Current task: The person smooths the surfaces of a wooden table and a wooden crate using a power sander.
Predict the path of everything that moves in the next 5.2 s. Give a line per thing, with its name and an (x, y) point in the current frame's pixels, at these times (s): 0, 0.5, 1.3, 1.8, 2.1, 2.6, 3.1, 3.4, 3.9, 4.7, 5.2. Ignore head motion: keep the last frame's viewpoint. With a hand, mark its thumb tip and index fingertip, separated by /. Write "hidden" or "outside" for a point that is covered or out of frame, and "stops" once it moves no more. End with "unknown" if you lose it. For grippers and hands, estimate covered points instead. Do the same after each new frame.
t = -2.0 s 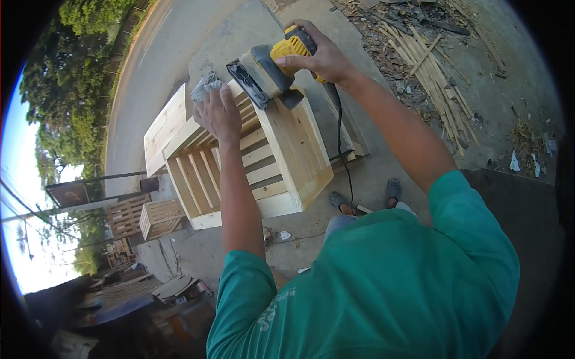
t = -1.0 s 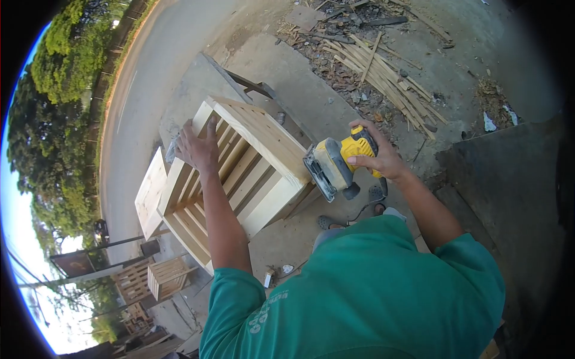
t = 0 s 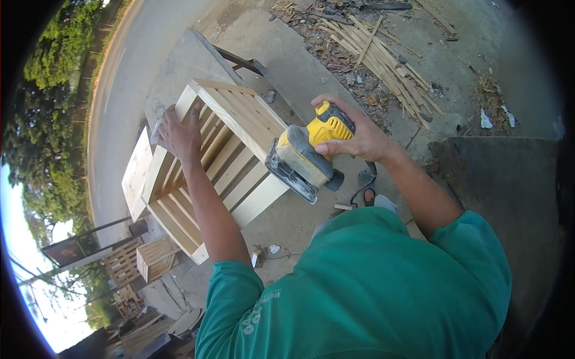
yellow and black power sander: (310, 150) (323, 161) (264, 81) (319, 129) (261, 76) (324, 138) (315, 141) (286, 105) (283, 101) (267, 79) (248, 67)
slatted wooden crate: (220, 166) (221, 167) (228, 144) (225, 132) (228, 140) (230, 140) (228, 142) (220, 152) (211, 128) (207, 110) (200, 103)
left hand: (199, 105)/(173, 109) (198, 104)/(173, 109) (198, 113)/(173, 108) (202, 114)/(177, 108) (200, 115)/(176, 108) (194, 122)/(176, 109) (194, 121)/(175, 109) (200, 113)/(176, 109) (184, 97)/(180, 104) (180, 96)/(183, 103) (177, 97)/(182, 105)
right hand: (318, 151)/(318, 106) (330, 164)/(331, 119) (266, 77)/(271, 64) (320, 125)/(321, 106) (264, 74)/(268, 60) (331, 143)/(328, 113) (329, 152)/(323, 115) (292, 104)/(295, 85) (286, 99)/(288, 78) (267, 76)/(275, 63) (252, 69)/(257, 51)

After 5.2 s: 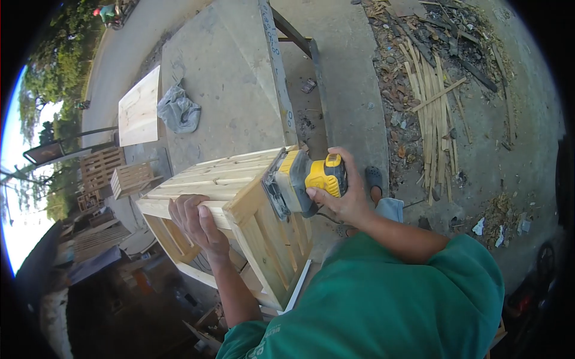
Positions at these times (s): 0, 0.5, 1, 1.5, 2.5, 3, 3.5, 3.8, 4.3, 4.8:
yellow and black power sander: (305, 181) (285, 157) (293, 128) (200, 158) (181, 155) (233, 140) (243, 144) (220, 160) (168, 166) (147, 178)
slatted wooden crate: (230, 226) (216, 225) (211, 219) (197, 221) (196, 216) (210, 221) (214, 227) (211, 227) (200, 219) (198, 219)
left hand: (201, 208)/(204, 203) (200, 207)/(204, 200) (195, 207)/(202, 199) (153, 222)/(141, 208) (155, 214)/(150, 214) stops
right hand: (310, 193)/(330, 153) (291, 160)/(289, 114) (286, 125)/(281, 106) (191, 159)/(187, 134) (172, 157)/(175, 147) (224, 137)/(225, 124) (233, 141)/(228, 122) (211, 159)/(201, 131) (160, 165)/(158, 151) (139, 176)/(136, 161)

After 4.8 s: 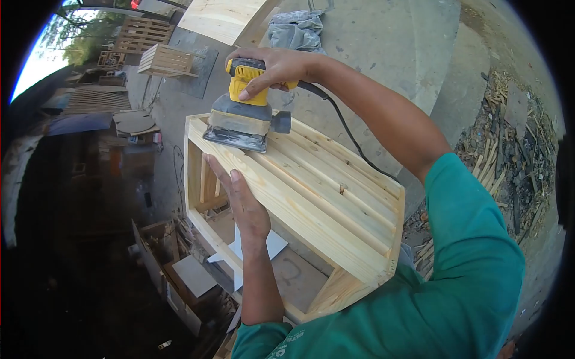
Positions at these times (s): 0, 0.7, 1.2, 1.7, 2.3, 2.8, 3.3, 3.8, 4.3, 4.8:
yellow and black power sander: (243, 108) (253, 95) (368, 143) (448, 256) (399, 302) (425, 258) (430, 240) (428, 204) (425, 191) (420, 234)
slatted wooden crate: (292, 215) (291, 206) (292, 219) (315, 259) (317, 286) (341, 259) (326, 283) (294, 292) (329, 274) (315, 280)
left hand: (230, 172)/(212, 156) (231, 171)/(211, 153) (232, 172)/(210, 156) (300, 211)/(296, 201) (356, 274)/(356, 256) (335, 211)/(322, 194) (346, 243)/(328, 242) (313, 294)/(301, 278) (299, 280)/(291, 269) (280, 284)/(296, 263)
right hand: (241, 103)/(232, 69) (254, 92)/(251, 71) (371, 142)/(364, 113) (457, 270)/(453, 210) (400, 312)/(434, 293) (428, 270)/(463, 243) (435, 248)/(461, 215) (434, 210)/(432, 166) (429, 196)/(423, 153) (429, 246)/(415, 179)

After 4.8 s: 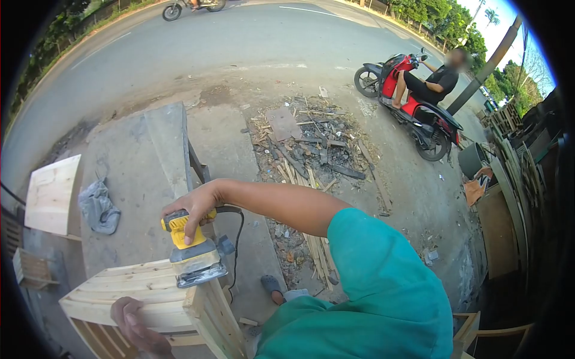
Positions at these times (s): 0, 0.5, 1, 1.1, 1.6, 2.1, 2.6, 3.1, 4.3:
yellow and black power sander: (192, 249) (194, 239) (185, 244) (178, 248) (81, 265) (73, 282) (199, 289) outside hidden
slatted wooden crate: (155, 311) (149, 324) (116, 341) (116, 348) outside outside outside outside hidden
left hand: (128, 314)/(140, 310) (127, 328)/(141, 319) (122, 310)/(134, 300) (114, 304)/(127, 296) (79, 332)/(78, 316) (82, 342)/(79, 326) (125, 297)/(114, 281) outside unknown
right hand: (190, 245)/(167, 229) (190, 240)/(175, 222) (183, 241)/(164, 226) (176, 241)/(153, 224) (72, 266)/(63, 240) (68, 286)/(48, 253) (206, 299)/(175, 240) outside unknown

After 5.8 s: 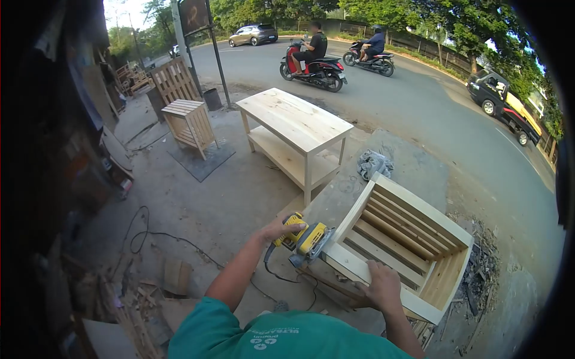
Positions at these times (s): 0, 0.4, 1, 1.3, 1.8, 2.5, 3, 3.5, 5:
yellow and black power sander: (305, 239) (306, 247) (337, 222) (321, 223) (350, 181) (338, 203) (346, 186) (316, 183) (392, 127)
slatted wooden crate: (400, 247) (400, 244) (414, 223) (408, 235) (400, 217) (397, 212) (396, 209) (387, 200) (399, 190)
left hand: (305, 226)/(302, 217) (300, 239)/(296, 234) (333, 221)/(319, 215) (317, 217)/(307, 206) (347, 171)/(345, 165) (338, 196)/(336, 191) (343, 181)/(341, 174) (311, 179)/(310, 173) (401, 119)/(405, 102)
right hand: (359, 285)/(371, 268) (361, 277)/(373, 264) (385, 245)/(392, 232) (375, 260)/(384, 246) (373, 237)/(383, 244) (371, 227)/(382, 240) (371, 224)/(381, 236) (347, 203)/(357, 213) (451, 208)/(441, 212)

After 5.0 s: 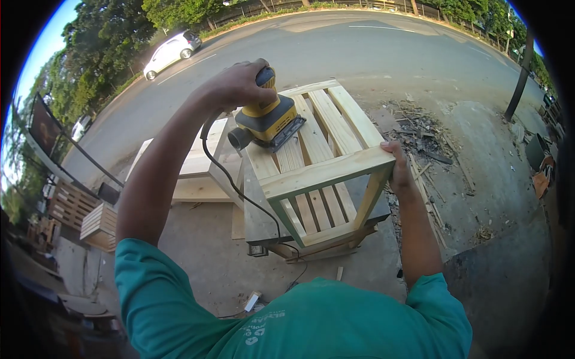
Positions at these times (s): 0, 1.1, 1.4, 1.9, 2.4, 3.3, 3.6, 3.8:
yellow and black power sander: (267, 112) (254, 134) (251, 174) (213, 108) (260, 77) (350, 129) (241, 158) (217, 167)
slatted wooden crate: (319, 162) (270, 180) (270, 180) (300, 160) (300, 156) (298, 157) (282, 157) (289, 157)
left hand: (272, 96)/(262, 73) (227, 87)/(242, 106) (176, 147)/(193, 146) (238, 130)/(247, 128) (236, 131)/(247, 129) (238, 132)/(250, 127) stops
right hand: (386, 140)/(378, 150) (252, 126)/(237, 85) (279, 168)/(227, 125) (206, 108)/(196, 89) (250, 78)/(248, 56) (354, 134)/(345, 85) (251, 160)/(228, 122) (226, 160)/(205, 128)

